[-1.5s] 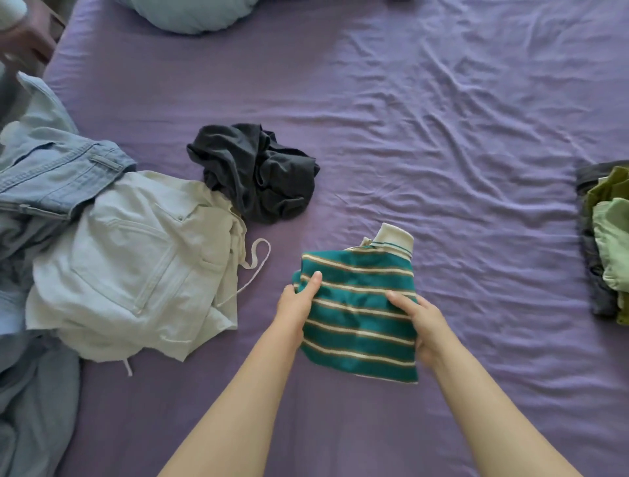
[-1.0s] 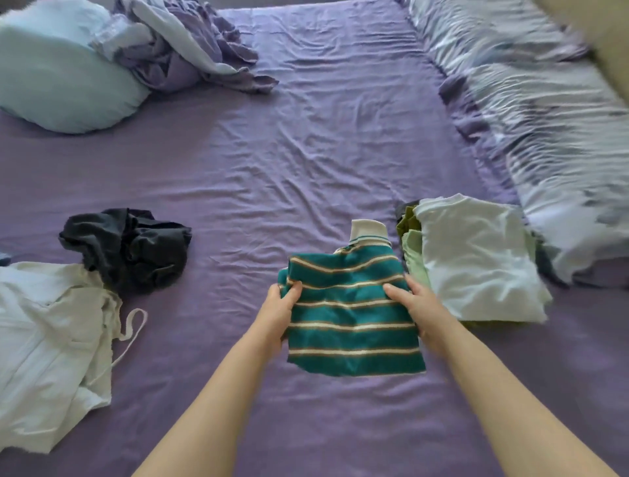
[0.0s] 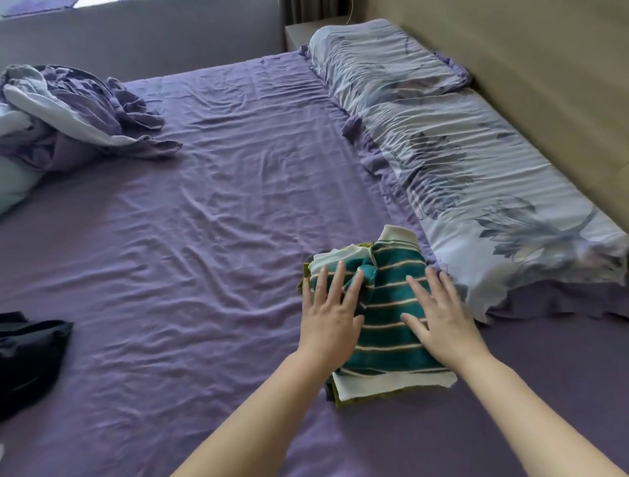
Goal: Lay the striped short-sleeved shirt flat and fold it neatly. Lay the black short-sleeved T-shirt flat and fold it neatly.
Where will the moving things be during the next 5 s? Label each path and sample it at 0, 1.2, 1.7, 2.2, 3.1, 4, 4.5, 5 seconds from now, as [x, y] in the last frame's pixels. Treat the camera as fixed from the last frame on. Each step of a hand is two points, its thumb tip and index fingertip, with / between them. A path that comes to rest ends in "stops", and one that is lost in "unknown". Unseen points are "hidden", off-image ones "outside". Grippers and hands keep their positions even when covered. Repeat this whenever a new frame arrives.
teal striped shirt: [385, 307] [378, 344] stops
left hand: [358, 310]/[356, 265] [215, 397]/[205, 374] outside outside outside unknown
right hand: [401, 312]/[408, 272] [304, 370]/[312, 328] outside/[62, 455] outside outside unknown

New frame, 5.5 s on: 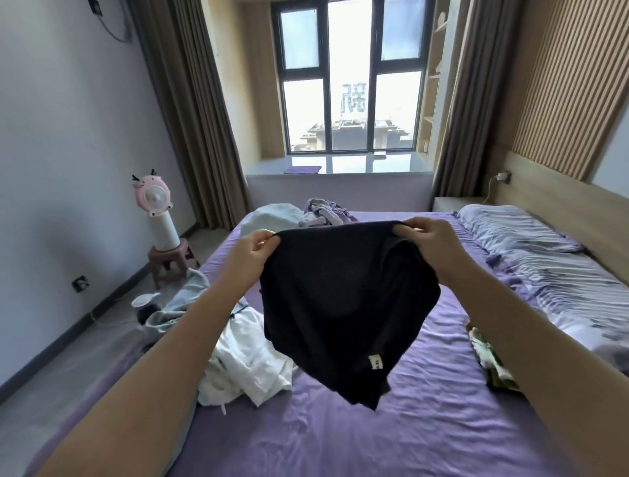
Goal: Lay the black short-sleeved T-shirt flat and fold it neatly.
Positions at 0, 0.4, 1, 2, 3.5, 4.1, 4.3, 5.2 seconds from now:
black T-shirt: [346, 300] [331, 325] [375, 322] [376, 362] [387, 340] [355, 320] [356, 336] [400, 365]
left hand: [278, 238]/[283, 244] [318, 216]/[324, 225] [361, 262]/[359, 260] [370, 298]/[378, 277] [374, 278]/[368, 279] [357, 216]/[357, 213] [314, 228]/[315, 228] [324, 271]/[318, 277]
right hand: [392, 227]/[390, 231] [383, 248]/[384, 234] [381, 243]/[380, 231] [383, 305]/[377, 300] [400, 273]/[388, 266] [411, 332]/[410, 332] [422, 300]/[416, 303] [466, 275]/[474, 279]

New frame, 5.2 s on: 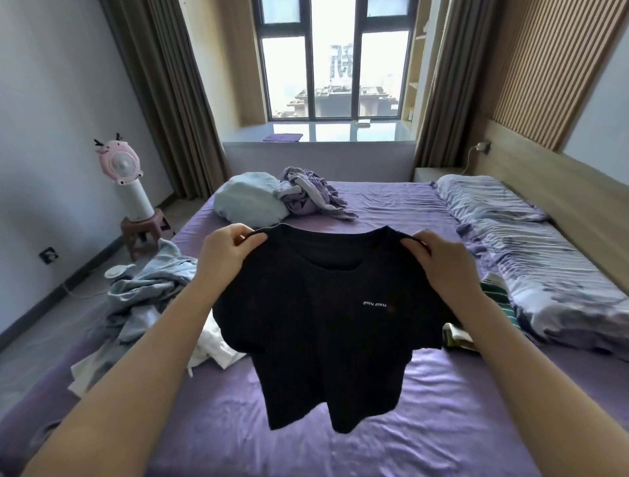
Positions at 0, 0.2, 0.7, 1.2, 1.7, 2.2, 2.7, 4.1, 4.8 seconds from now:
black T-shirt: [329, 323] [346, 326] [355, 324] [335, 353] [339, 327] [342, 350] [352, 341] [341, 342] [341, 342]
left hand: [265, 233]/[259, 240] [282, 261]/[254, 262] [298, 262]/[288, 264] [300, 298]/[301, 298] [310, 278]/[308, 280] [359, 331]/[359, 318] [377, 310]/[372, 299] [305, 297]/[293, 291] [299, 321]/[286, 311]
right hand: [405, 237]/[414, 241] [422, 259]/[439, 261] [408, 267]/[410, 270] [384, 307]/[387, 311] [376, 283]/[378, 284] [386, 321]/[400, 310] [397, 313]/[402, 310] [327, 315]/[331, 303] [309, 349]/[315, 337]

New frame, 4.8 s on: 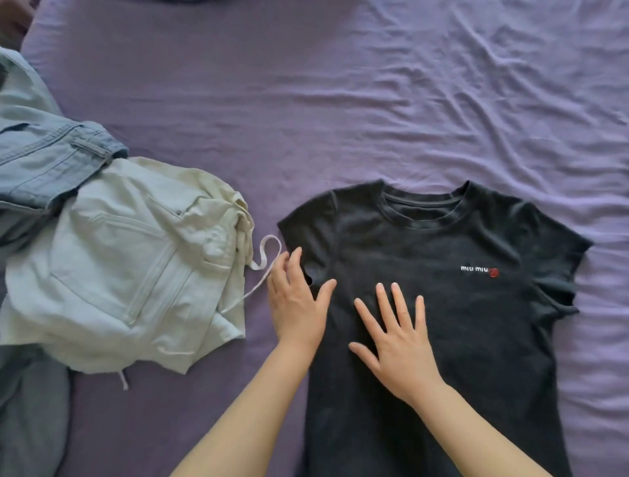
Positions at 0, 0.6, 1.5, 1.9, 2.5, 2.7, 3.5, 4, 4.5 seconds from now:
black T-shirt: [432, 339] [436, 365] [436, 370] [436, 380] [440, 371] [432, 374] [424, 341] [439, 370] [446, 381]
left hand: [328, 279]/[295, 252] [309, 416]/[305, 413] [352, 475]/[356, 435] outside [452, 450]/[443, 423] [438, 455]/[429, 431] [385, 471]/[388, 474] outside outside
right hand: [353, 339]/[362, 299] [375, 466]/[380, 411] outside/[549, 456] outside [503, 425]/[499, 408] [500, 389]/[498, 377] [424, 406]/[398, 379] [482, 443]/[511, 453] outside

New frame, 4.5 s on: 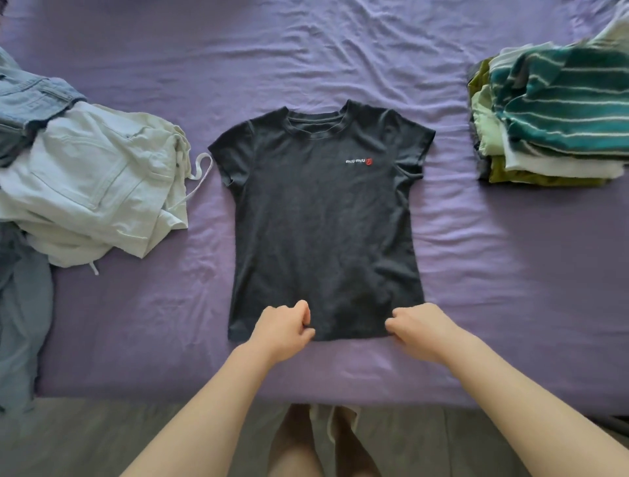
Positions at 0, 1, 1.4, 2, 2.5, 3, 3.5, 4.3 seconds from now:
black T-shirt: [324, 224] [317, 215] [335, 211] [349, 192] [331, 203] [311, 202] [313, 186] [318, 205]
left hand: [311, 324]/[305, 319] [377, 251]/[371, 212] [385, 164]/[387, 134] [395, 152]/[384, 106] [339, 169]/[323, 143] [274, 162]/[269, 142] [225, 143]/[216, 148] [278, 161]/[266, 136]
right hand: [396, 325]/[396, 325] [394, 227]/[404, 203] [397, 156]/[432, 141] [405, 143]/[424, 113] [359, 158]/[369, 131] [288, 170]/[292, 147] [245, 174]/[253, 146] [288, 203]/[296, 179]

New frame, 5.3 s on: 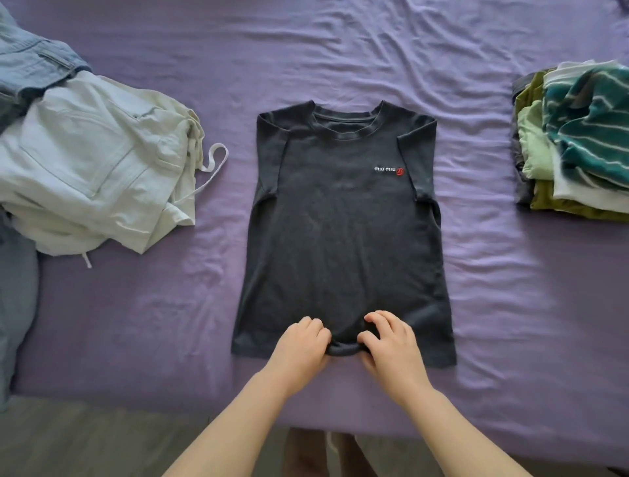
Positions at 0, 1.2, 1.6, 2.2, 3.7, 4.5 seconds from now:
black T-shirt: [346, 234] [346, 204] [346, 169] [356, 161] [302, 172] [406, 122]
left hand: [314, 374]/[317, 357] [300, 179]/[299, 177] [310, 117]/[291, 119] [352, 136]/[359, 116] [273, 150]/[252, 153] [365, 83]/[372, 81]
right hand: [368, 365]/[366, 350] [415, 196]/[405, 191] [424, 117]/[426, 115] [420, 129]/[447, 120] [320, 164]/[344, 147] [450, 106]/[453, 69]

